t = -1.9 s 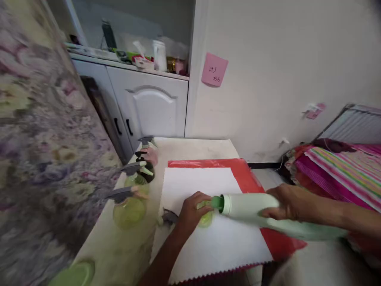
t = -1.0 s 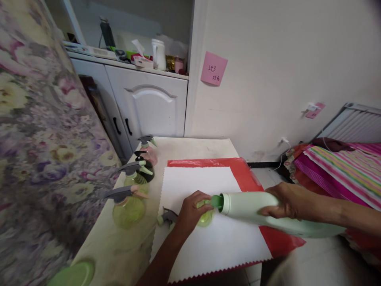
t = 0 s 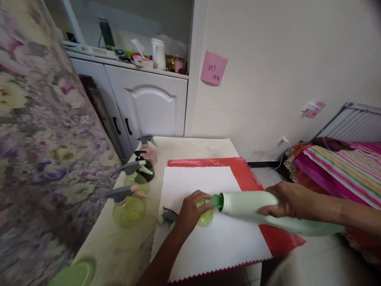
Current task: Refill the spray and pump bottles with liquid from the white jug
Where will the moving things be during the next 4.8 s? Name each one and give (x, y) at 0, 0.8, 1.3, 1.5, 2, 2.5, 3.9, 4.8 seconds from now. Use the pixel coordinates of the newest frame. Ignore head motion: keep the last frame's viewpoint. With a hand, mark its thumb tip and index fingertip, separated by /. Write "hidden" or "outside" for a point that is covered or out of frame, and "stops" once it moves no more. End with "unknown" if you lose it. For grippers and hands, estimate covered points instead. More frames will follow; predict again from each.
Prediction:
white detergent jug with green spout: (271, 211) (270, 211) (271, 211) (271, 211) (270, 211) (270, 211) (270, 211) (269, 219)
right hand: (262, 212)/(274, 210) (263, 213)/(275, 209) (263, 213)/(275, 210) (262, 212)/(274, 210) (261, 211)/(274, 209) (263, 212)/(275, 210) (262, 213)/(274, 210) (263, 217)/(273, 218)

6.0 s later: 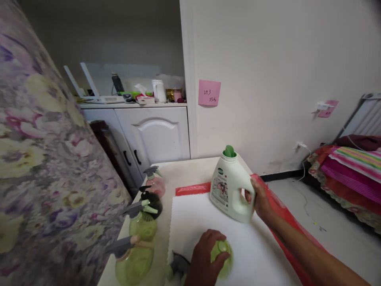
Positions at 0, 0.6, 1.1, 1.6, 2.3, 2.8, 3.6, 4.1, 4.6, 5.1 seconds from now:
white detergent jug with green spout: (250, 208) (228, 186) stops
gray spray head with pale green trigger: (179, 265) (179, 265) (179, 265) (184, 272) (185, 268) (169, 243) (206, 229) (224, 231) (227, 234) (224, 236)
left hand: (224, 257)/(227, 244) (225, 256)/(227, 243) (195, 237)/(202, 237) (171, 280)/(176, 271) (174, 281)/(178, 267) (185, 255)/(180, 232) (218, 232)/(210, 216) (230, 241)/(222, 225) (231, 244)/(223, 231) (233, 249)/(224, 239)

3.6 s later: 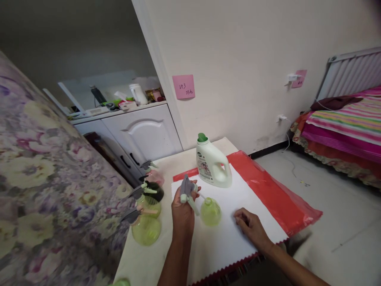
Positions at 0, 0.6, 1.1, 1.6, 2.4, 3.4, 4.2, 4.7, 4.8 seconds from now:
round yellow-green spray bottle: (210, 212) (210, 212) (213, 213) (213, 214) (208, 224) (217, 242) (208, 224) (212, 228) (212, 229)
gray spray head with pale green trigger: (187, 190) (204, 191) (208, 194) (206, 195) (194, 204) (186, 203) (181, 203) (183, 205) (185, 205)
left hand: (196, 190)/(191, 182) (208, 195)/(203, 188) (211, 199)/(206, 193) (212, 201)/(206, 197) (198, 209)/(195, 204) (196, 212)/(198, 203) (193, 207)/(195, 200) (196, 210)/(201, 205) (197, 211)/(202, 205)
right hand: (236, 218)/(236, 221) (221, 218)/(219, 200) (208, 226)/(211, 198) (209, 225)/(211, 198) (205, 240)/(208, 208) (223, 218)/(206, 231) (220, 212)/(206, 211) (219, 208)/(200, 235) (219, 208)/(201, 237)

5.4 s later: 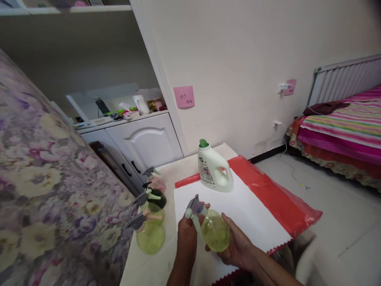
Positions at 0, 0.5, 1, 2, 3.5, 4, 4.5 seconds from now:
round yellow-green spray bottle: (215, 231) (215, 229) (219, 235) (217, 243) (217, 221) stops
gray spray head with pale green trigger: (194, 207) (195, 210) (201, 210) (204, 209) (202, 197) (208, 199) (210, 203)
left hand: (206, 214)/(204, 204) (205, 215)/(202, 203) (210, 216)/(209, 205) (209, 215)/(210, 211) (221, 225)/(209, 201) (220, 222)/(209, 204) (220, 229)/(213, 208)
right hand: (221, 213)/(206, 231) (222, 214)/(208, 227) (223, 215)/(215, 240) (216, 222)/(211, 250) (225, 222)/(217, 214) (221, 228)/(221, 206) (221, 231)/(224, 205)

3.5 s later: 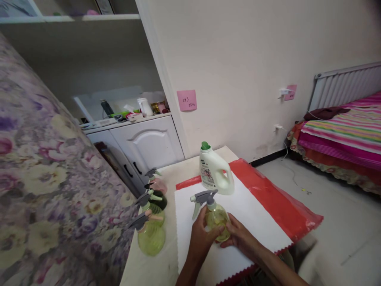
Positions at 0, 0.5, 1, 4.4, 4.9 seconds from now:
round yellow-green spray bottle: (218, 222) (217, 218) (219, 220) (237, 158) (237, 158)
gray spray head with pale green trigger: (204, 198) (209, 201) (212, 204) (235, 147) (235, 147)
left hand: (222, 226)/(211, 203) (221, 223)/(210, 206) (221, 231)/(214, 210) unknown
right hand: (226, 223)/(218, 215) (222, 230)/(222, 208) (222, 233)/(225, 207) (246, 154)/(242, 158) (241, 161)/(244, 153)

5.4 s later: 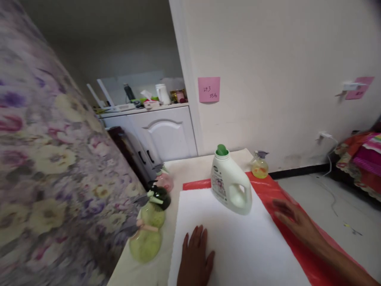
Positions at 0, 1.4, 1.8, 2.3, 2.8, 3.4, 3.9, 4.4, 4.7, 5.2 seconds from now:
yellow-green spray bottle with peach trigger: (145, 241) (146, 238) (160, 245) (216, 263) outside outside outside outside outside outside
left hand: (207, 251)/(208, 231) (147, 242)/(136, 232) (164, 248)/(153, 233) (215, 270)/(204, 239) (208, 262)/(220, 250) (210, 264)/(216, 251) (210, 273)/(213, 260) (209, 266)/(211, 253) (204, 271)/(214, 257) (207, 270)/(212, 250)
right hand: (276, 214)/(274, 202) (231, 282)/(228, 273) (232, 282)/(228, 273) outside/(223, 242) outside/(212, 283) outside/(214, 272) outside/(215, 270) outside/(214, 269) outside/(210, 282) outside/(209, 285)

